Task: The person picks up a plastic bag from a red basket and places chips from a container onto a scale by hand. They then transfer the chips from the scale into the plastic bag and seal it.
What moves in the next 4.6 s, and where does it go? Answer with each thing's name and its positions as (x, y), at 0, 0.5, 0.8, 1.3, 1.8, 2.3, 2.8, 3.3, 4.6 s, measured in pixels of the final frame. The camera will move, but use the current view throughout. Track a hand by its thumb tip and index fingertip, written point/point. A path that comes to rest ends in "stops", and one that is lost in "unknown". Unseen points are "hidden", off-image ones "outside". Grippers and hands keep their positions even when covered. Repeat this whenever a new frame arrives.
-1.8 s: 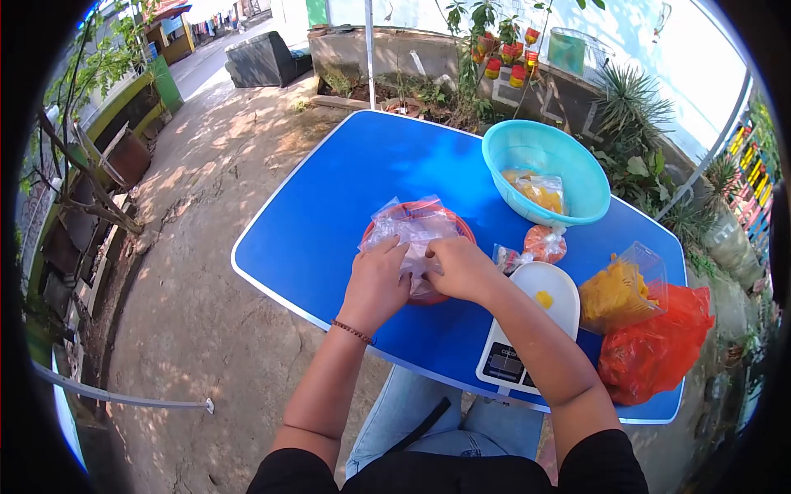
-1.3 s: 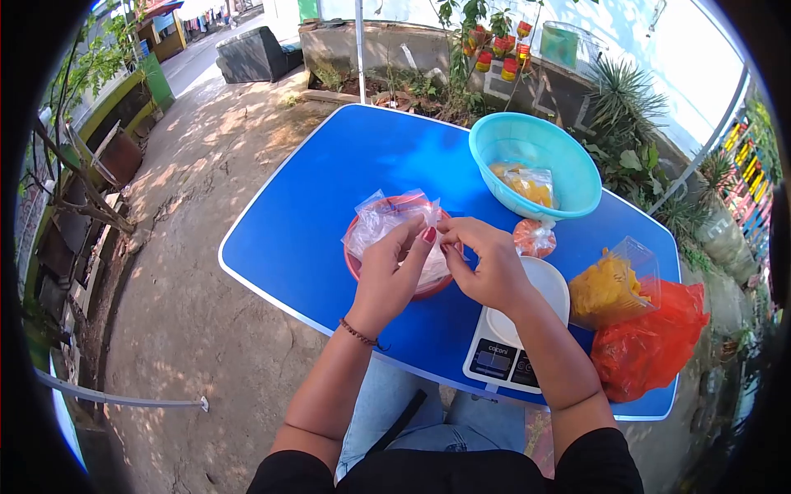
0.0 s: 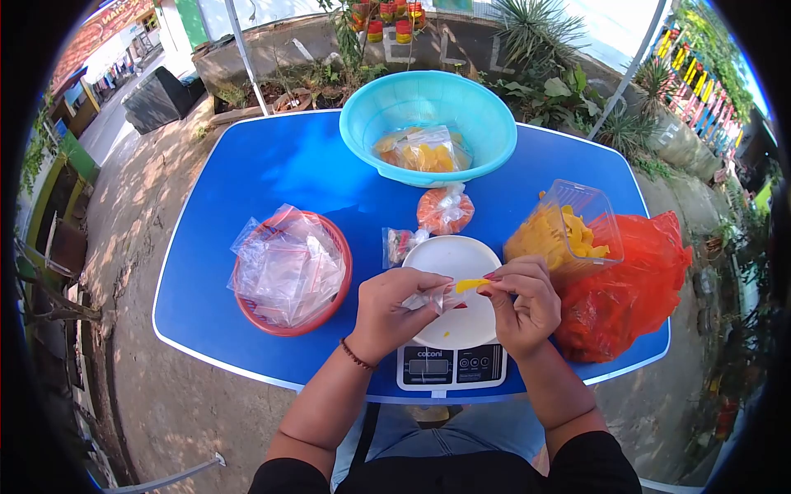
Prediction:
small clear zip bag: (433, 299) (452, 301) (519, 274) (567, 246) (530, 237) (412, 256) (418, 265) (416, 259) (405, 255)
single yellow chip: (470, 285) (499, 279) (516, 276) (543, 270) (518, 264) (415, 285) (429, 293) (430, 290) (426, 282)
handful of yellow chips: hidden hidden hidden hidden (634, 222) (477, 303) (463, 305) stops
left hand: (452, 305)/(442, 283) (456, 298)/(457, 276) (524, 269)/(533, 257) (570, 220)/(569, 225) (527, 202)/(539, 211) (397, 234)/(418, 239) (400, 245)/(419, 241) (395, 242)/(414, 236) (383, 236)/(403, 232)
right hand: (482, 285)/(494, 282) (470, 299)/(462, 288) (586, 253)/(589, 233) (571, 248)/(570, 226) (591, 215)/(587, 202) (465, 294)/(457, 281) (483, 287)/(468, 272) (490, 280)/(479, 272) (467, 291)/(465, 285)

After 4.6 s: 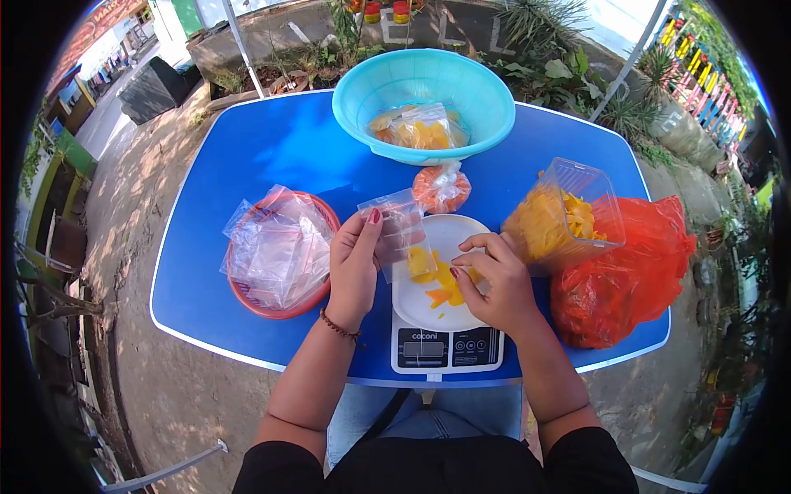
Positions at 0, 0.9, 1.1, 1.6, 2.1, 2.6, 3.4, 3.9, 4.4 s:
small clear zip bag: (398, 233) (409, 249) (419, 265) (435, 276) (402, 239) (407, 248) (437, 278) (407, 245) (417, 251)
single yellow chip: (420, 262) (414, 281) (415, 292) (414, 282) (412, 272) (413, 280) hidden hidden hidden
handful of yellow chips: (447, 284) (447, 284) (447, 284) (447, 284) (447, 284) (451, 275) (468, 290) (460, 289) (453, 284)
left hand: (375, 214)/(395, 210) (410, 234)/(418, 227) (435, 267)/(432, 248) (447, 287)/(446, 263) (382, 218)/(406, 209) (394, 228)/(413, 221) (449, 288)/(449, 258) (395, 225)/(413, 219) (413, 244)/(423, 237)
right hand: (463, 271)/(460, 265) (469, 257)/(474, 251) (487, 251)/(487, 244) (471, 274)/(467, 257) (449, 285)/(441, 272) (441, 290)/(434, 275) (467, 281)/(469, 262) (463, 291)/(449, 278) (451, 285)/(447, 276)

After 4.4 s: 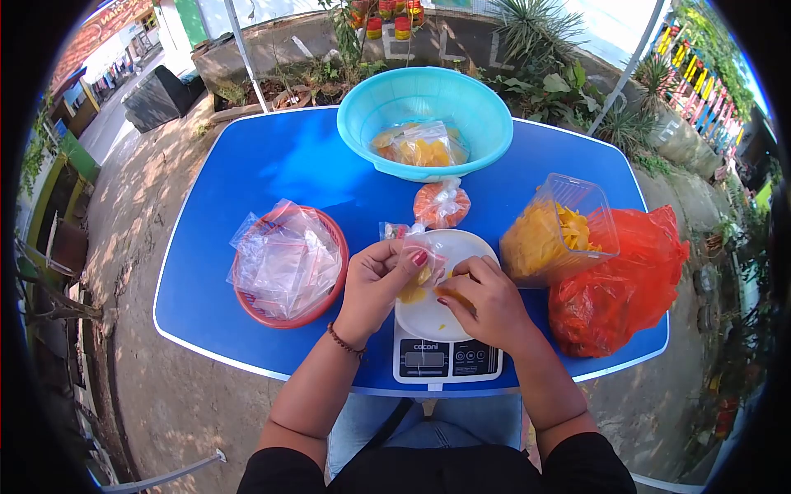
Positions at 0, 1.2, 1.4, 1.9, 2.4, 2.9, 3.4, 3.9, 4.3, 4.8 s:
small clear zip bag: (419, 264) (410, 257) (412, 257) (436, 284) (439, 289) (408, 262) (435, 290) (436, 292) (428, 275) (422, 264)
handful of yellow chips: (454, 293) (463, 289) (452, 285) (475, 267) (462, 278) (413, 281) (420, 285) (426, 288) (432, 291) (428, 280)
left hand: (415, 257)/(424, 251) (401, 244)/(417, 234) (403, 243)/(418, 231) (443, 286)/(445, 270) (453, 307)/(451, 281) (391, 244)/(414, 232) (446, 295)/(445, 270) (450, 304)/(450, 275) (424, 266)/(432, 246) (433, 276)/(430, 230)
right hand: (452, 296)/(448, 288) (476, 303)/(461, 284) (461, 302)/(456, 287) (488, 274)/(495, 259) (473, 289)/(482, 277) (467, 282)/(458, 265) (488, 272)/(491, 263) (475, 288)/(478, 281) (489, 279)/(484, 257) (485, 291)/(473, 273)

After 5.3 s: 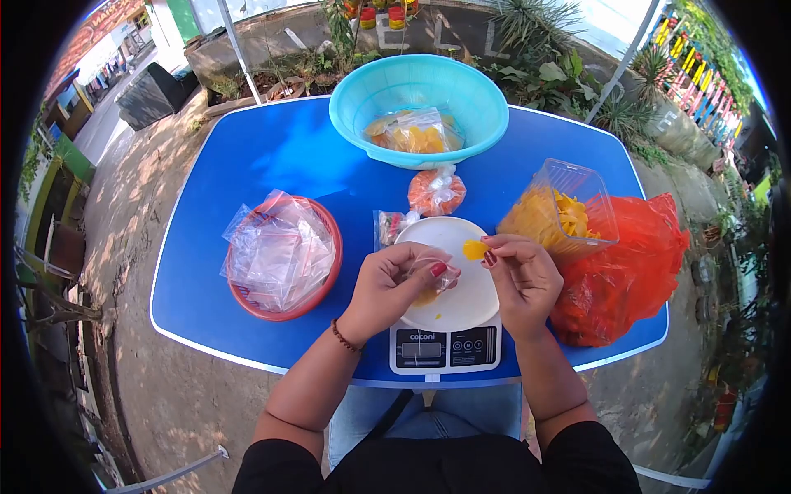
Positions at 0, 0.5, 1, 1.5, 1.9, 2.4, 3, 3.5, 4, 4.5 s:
small clear zip bag: (431, 278) (435, 276) (438, 274) (434, 281) (450, 260) (451, 272) (462, 280) (456, 290) (455, 291) (457, 266)
handful of yellow chips: (426, 293) (429, 288) (432, 284) (429, 294) (444, 268) (449, 278) (462, 286) (455, 297) (453, 296) (455, 276)
left hand: (437, 273)/(444, 256) (451, 286)/(449, 264) (424, 258)/(443, 252) (438, 268)/(454, 237) (447, 296)/(449, 254) (435, 268)/(439, 255) (439, 278)/(436, 271) (448, 288)/(443, 283) (449, 282)/(440, 279) (446, 284)/(439, 243)
right hand: (494, 259)/(495, 250) (474, 273)/(476, 264) (462, 280)/(469, 267) (452, 288)/(458, 278) (470, 266)/(478, 269) (475, 271)/(482, 266) (479, 274)/(484, 268) (466, 286)/(470, 281) (466, 285)/(476, 282) (485, 259)/(490, 244)

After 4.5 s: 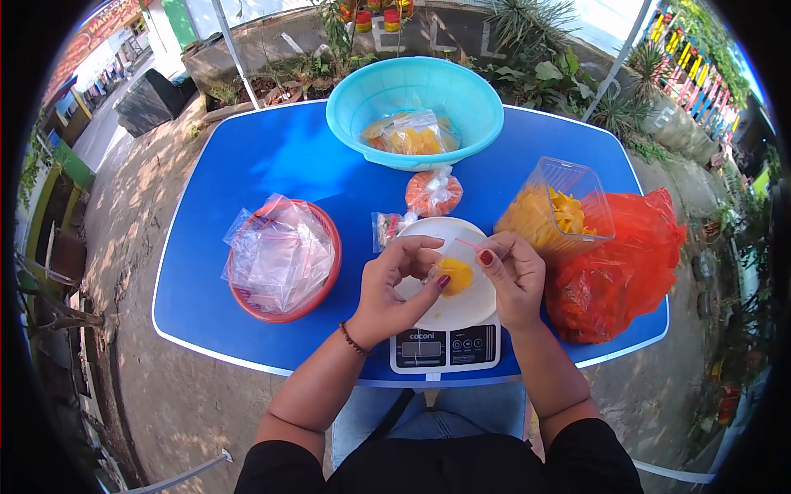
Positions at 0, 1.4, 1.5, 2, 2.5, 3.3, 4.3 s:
small clear zip bag: (455, 266) (414, 137) stops
small clear zip bag: hidden hidden hidden hidden (255, 269) (454, 215) (547, 209)
handful of yellow chips: (454, 275) (412, 144) stops
left hand: (444, 283)/(435, 243) (409, 161)/(408, 131) (409, 169)/(410, 136) (306, 238)/(306, 199) (238, 281)/(234, 263) (445, 210)/(457, 207) (555, 191)/(549, 194)
right hand: (481, 257)/(487, 243) (428, 167)/(429, 141) (428, 175)/(425, 148) (329, 225)/(315, 208) (279, 276)/(275, 265) (473, 273)/(476, 264) (545, 231)/(541, 196)

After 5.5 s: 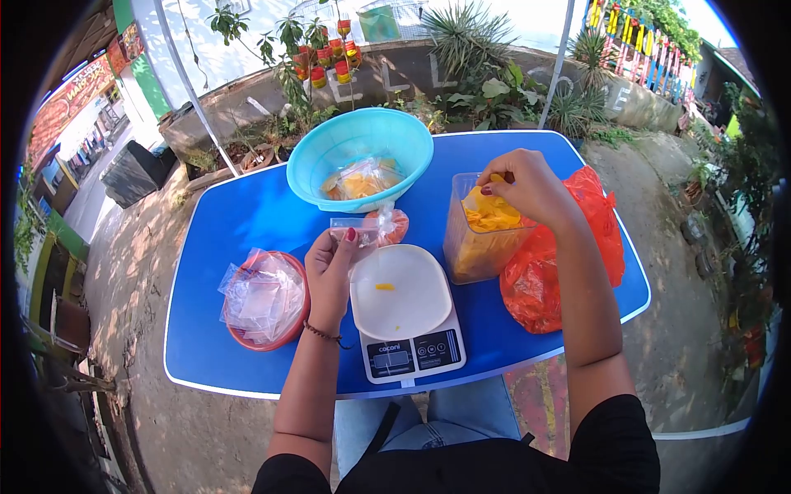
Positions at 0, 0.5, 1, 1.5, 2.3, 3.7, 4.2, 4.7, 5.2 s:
small clear zip bag: (355, 241) (336, 257) (336, 256) (335, 259) (339, 259) stops
handful of yellow chips: (493, 189) (398, 262) (377, 294) stops
left hand: (348, 232)/(358, 232) (328, 250)/(339, 248) (330, 250)/(339, 253) (329, 251)/(338, 254) (334, 253)/(342, 255) (341, 247)/(344, 236) stops
right hand: (489, 188)/(482, 180) (402, 249)/(396, 245) (387, 286)/(381, 277) (372, 320)/(374, 313) (397, 308)/(398, 301) (384, 302)/(372, 293) (409, 287)/(413, 277) (396, 288)/(405, 286) (398, 289)/(390, 279)

